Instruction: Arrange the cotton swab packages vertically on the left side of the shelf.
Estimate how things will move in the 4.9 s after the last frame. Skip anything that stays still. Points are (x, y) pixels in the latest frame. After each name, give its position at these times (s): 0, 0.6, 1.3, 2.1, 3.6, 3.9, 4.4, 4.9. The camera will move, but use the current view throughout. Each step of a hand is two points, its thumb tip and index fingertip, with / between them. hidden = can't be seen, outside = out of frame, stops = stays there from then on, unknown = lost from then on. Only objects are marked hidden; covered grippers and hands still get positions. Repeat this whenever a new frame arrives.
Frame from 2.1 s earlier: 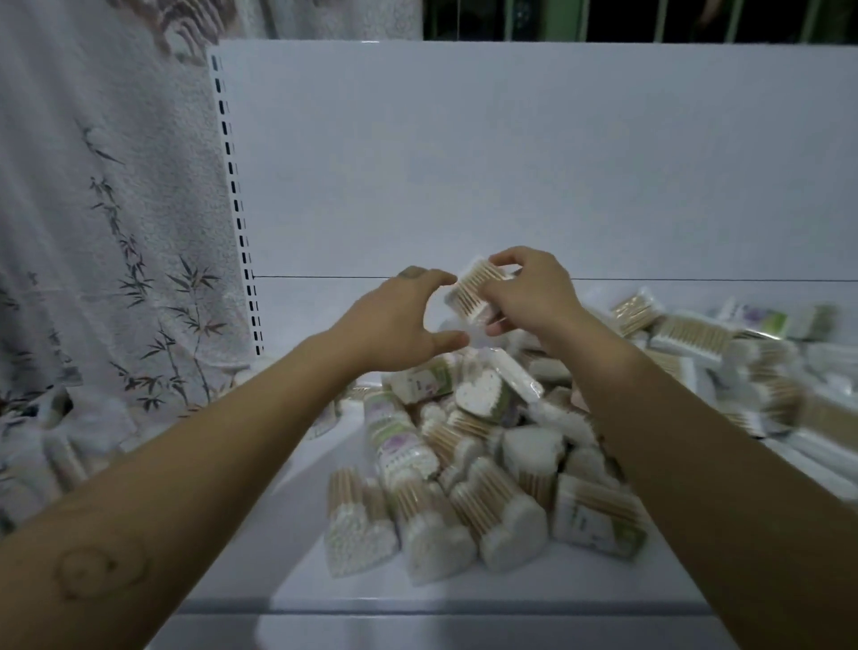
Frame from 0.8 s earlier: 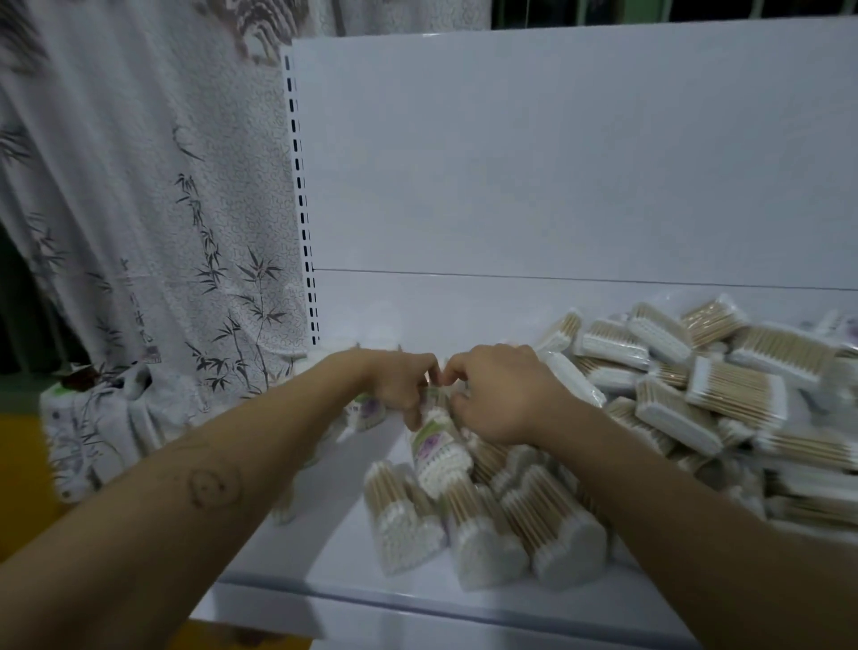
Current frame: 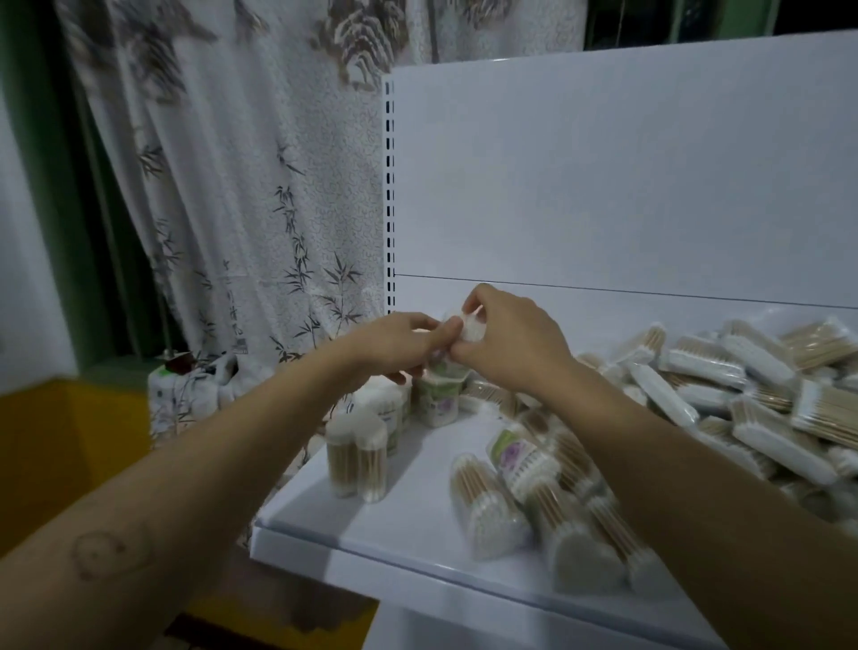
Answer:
heart-shaped cotton swab box: (463, 335) (427, 402) (425, 407) (422, 414) stops
heart-shaped cotton swab box: (489, 507) (489, 507) (489, 507) (482, 511) (512, 532) (512, 532) (512, 532) (493, 495)
left hand: (462, 321)/(452, 340) (385, 378)/(398, 375) (410, 384)/(420, 371) (472, 559)/(481, 479) (374, 483)/(349, 388) (386, 488)/(360, 395) (370, 478)/(352, 389) (467, 499)/(484, 446)
right hand: (446, 336)/(464, 306) (433, 404)/(429, 375) (428, 427)/(438, 391) (486, 526)/(487, 469) (416, 448)/(430, 389) (417, 433)/(428, 392) (399, 449)/(425, 383) (482, 504)/(518, 456)

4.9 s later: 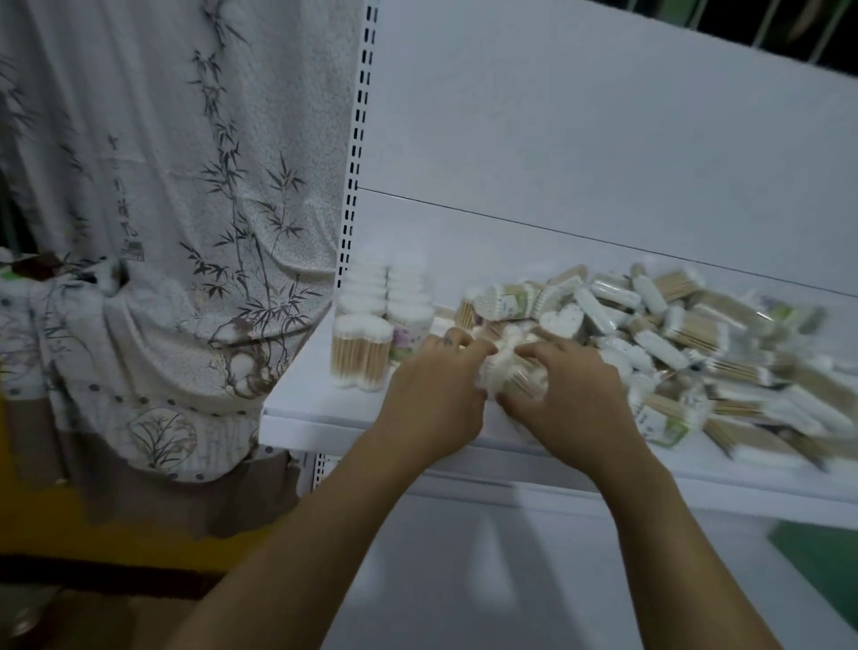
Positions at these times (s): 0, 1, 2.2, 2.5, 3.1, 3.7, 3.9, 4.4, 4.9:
heart-shaped cotton swab box: hidden (476, 355) hidden hidden (407, 383) (400, 397) (419, 373) (419, 344) (420, 314)
heart-shaped cotton swab box: (511, 377) (548, 404) (501, 387) (503, 384) (510, 378) (502, 384) (511, 381) (481, 345) (417, 364)
left hand: (481, 383)/(494, 343) (510, 357)/(486, 330) (478, 352)/(492, 312) (480, 356)/(489, 331) (481, 379)/(475, 335) (456, 389)/(452, 364) (495, 363)/(484, 332) (501, 360)/(504, 298) (397, 359)/(390, 327)
right hand: (496, 386)/(517, 352) (532, 433)/(561, 390) (507, 417)/(520, 366) (505, 414)/(519, 369) (530, 405)/(525, 364) (504, 414)/(524, 366) (510, 395)/(529, 349) (492, 370)/(500, 317) (428, 369)/(440, 331)

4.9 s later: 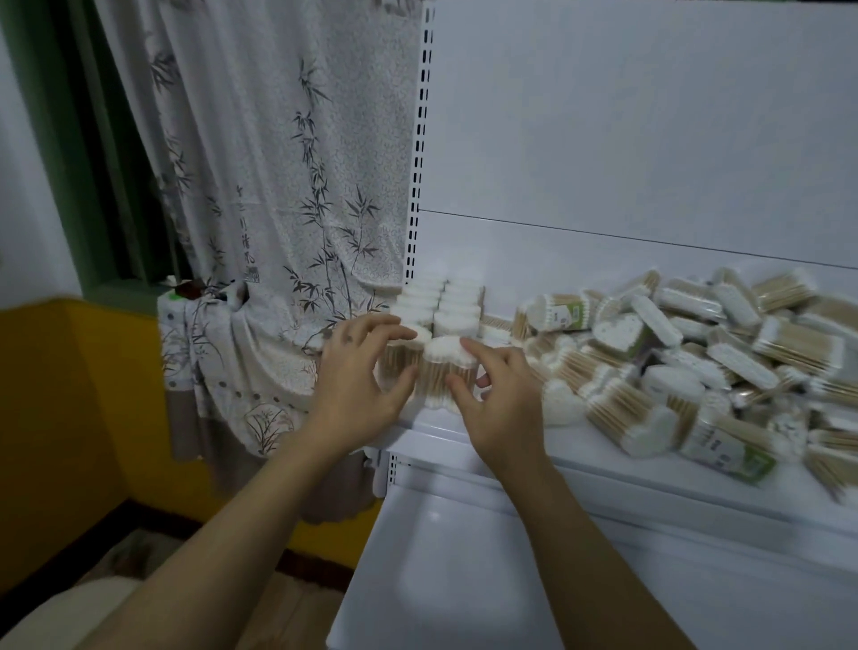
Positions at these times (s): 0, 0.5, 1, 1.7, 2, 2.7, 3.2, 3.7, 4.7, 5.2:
flat cotton swab packet: (495, 330) (495, 330) (495, 330) (495, 330) (498, 329) (505, 329) (529, 276) (691, 204) hidden hidden
left hand: (415, 364)/(412, 336) (430, 368)/(404, 319) (427, 374)/(402, 320) (464, 326)/(452, 289) (523, 311)/(511, 283) (500, 338)/(510, 318) (517, 289)/(544, 267) (661, 245)/(679, 174) (591, 277)/(585, 261) (507, 298)/(502, 285)
right hand: (449, 375)/(462, 340) (435, 374)/(449, 318) (439, 381)/(457, 336) (478, 345)/(498, 288) (552, 311)/(552, 263) (539, 290)/(533, 268) (561, 239)/(563, 217) (696, 204)/(710, 172) (618, 275)/(615, 235) (513, 296)/(505, 277)

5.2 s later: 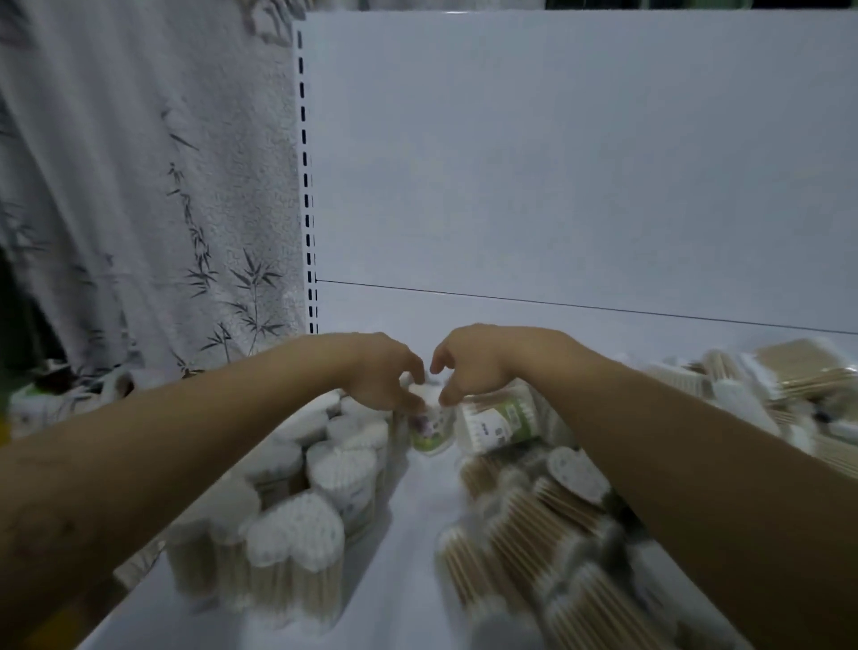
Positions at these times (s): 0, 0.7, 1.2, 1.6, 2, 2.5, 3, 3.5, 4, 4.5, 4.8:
heart-shaped cotton swab box: (429, 418) (430, 419) (423, 397) (414, 408) (414, 408) (414, 408) (414, 408) hidden hidden hidden hidden
heart-shaped cotton swab box: (499, 421) (499, 421) (499, 421) (436, 462) (448, 391) (457, 351) (452, 330) (435, 405) (428, 423) (426, 422) (416, 437)
heart-shaped cotton swab box: hidden hidden hidden hidden (481, 473) (481, 473) (481, 473) (481, 473) (481, 473) (471, 476) (482, 447)
left hand: (428, 402)/(427, 376) (408, 380)/(413, 354) (402, 372)/(409, 348) (407, 410)/(413, 401) (427, 417)/(432, 366) (440, 373)/(433, 334) (444, 320)/(432, 302) (441, 427)/(462, 380) (440, 418)/(455, 377) (439, 416)/(448, 370) (476, 423)/(470, 375)
right hand: (436, 398)/(429, 365) (418, 418)/(434, 388) (423, 395)/(439, 368) (443, 481)/(425, 434) (452, 403)/(463, 391) (461, 318)/(472, 326) (476, 306)/(470, 334) (481, 420)/(480, 393) (487, 480)/(467, 427) (464, 468)/(469, 418) (483, 419)/(500, 419)

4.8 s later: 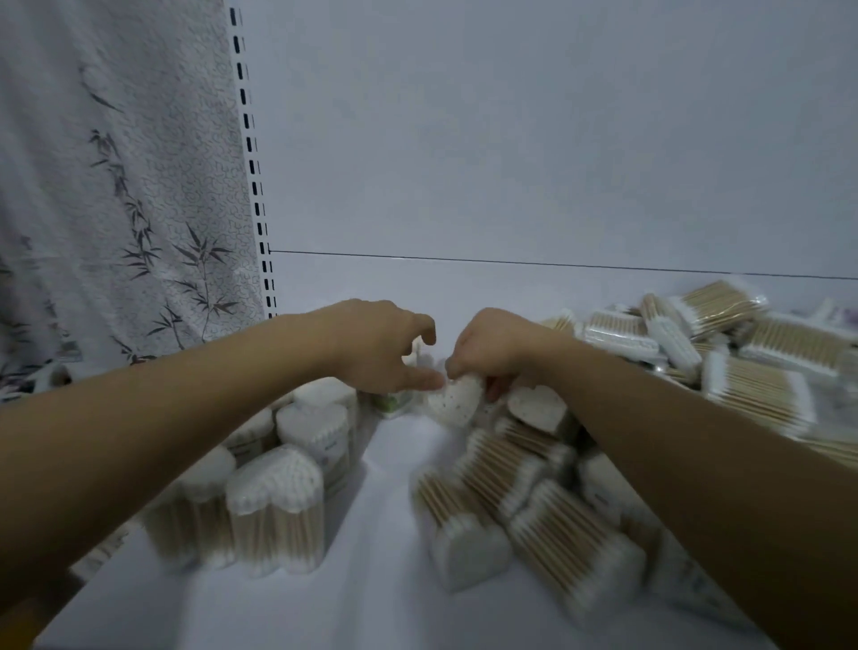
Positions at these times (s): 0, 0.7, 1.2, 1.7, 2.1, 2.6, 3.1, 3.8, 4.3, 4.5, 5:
heart-shaped cotton swab box: (456, 398) (409, 408) (395, 416) (371, 411) (353, 410) (353, 410) hidden hidden hidden hidden hidden
heart-shaped cotton swab box: hidden hidden hidden hidden (453, 395) (429, 309) (401, 420) (390, 439) (367, 452) stops
heart-shaped cotton swab box: hidden hidden hidden hidden hidden (461, 419) (461, 419) (450, 421) (459, 382) (458, 386) (394, 393)
left hand: (448, 377)/(438, 335) (429, 416)/(406, 363) (426, 393)/(423, 362) (404, 393)/(410, 352) (401, 384)/(412, 340) (438, 329)/(431, 268) (416, 429)/(437, 366) (395, 416)/(424, 378) (454, 403)/(449, 310) (475, 430)/(478, 323) (419, 411)/(421, 352)
right hand: (454, 374)/(469, 373) (454, 346)/(450, 366) (472, 364)/(472, 358) (456, 422)/(455, 390) (447, 387)/(462, 350) (438, 305)/(458, 327) (453, 399)/(463, 365) (474, 389)/(473, 391) (456, 349)/(479, 352) (460, 355)/(477, 366) (441, 422)/(456, 360)

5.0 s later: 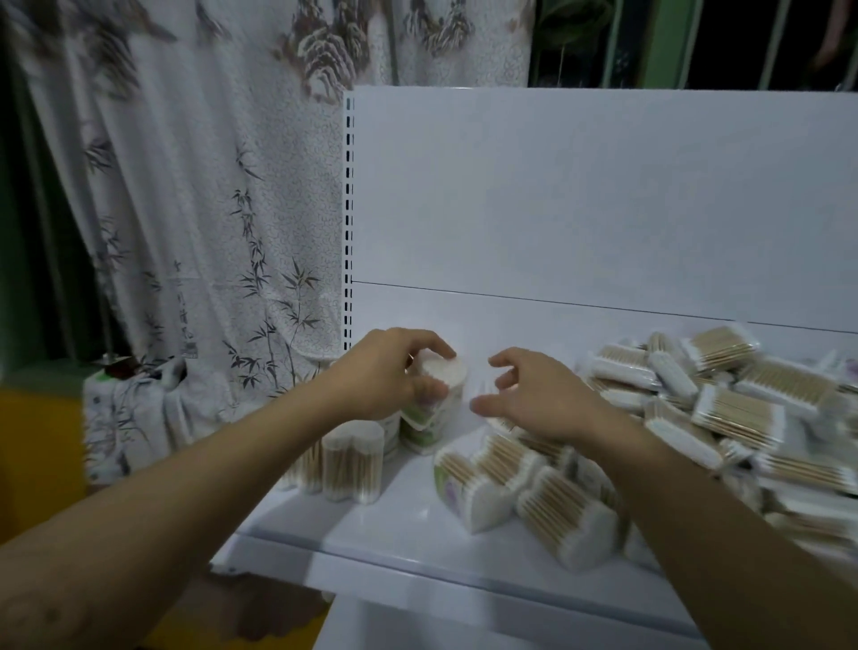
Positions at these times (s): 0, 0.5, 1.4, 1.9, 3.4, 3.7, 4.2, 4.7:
heart-shaped cotton swab box: (472, 489) (474, 493) (465, 463) (461, 431) (409, 471) (406, 472) (395, 479) (396, 490)
heart-shaped cotton swab box: (434, 385) (433, 432) hidden hidden (414, 419) (414, 419) (414, 419) hidden
left hand: (450, 392)/(455, 354) (434, 437)/(448, 407) (447, 405)/(460, 389) (494, 468)/(456, 379) (362, 487)/(361, 432) (368, 492)/(364, 433) (369, 509)/(361, 428) (422, 418)/(417, 362)
right hand: (465, 401)/(481, 364) (458, 492)/(460, 451) (472, 463)/(454, 431) (462, 388)/(448, 411) (412, 498)/(422, 484) (411, 501)/(420, 491) (399, 508)/(410, 503) (495, 440)/(479, 407)

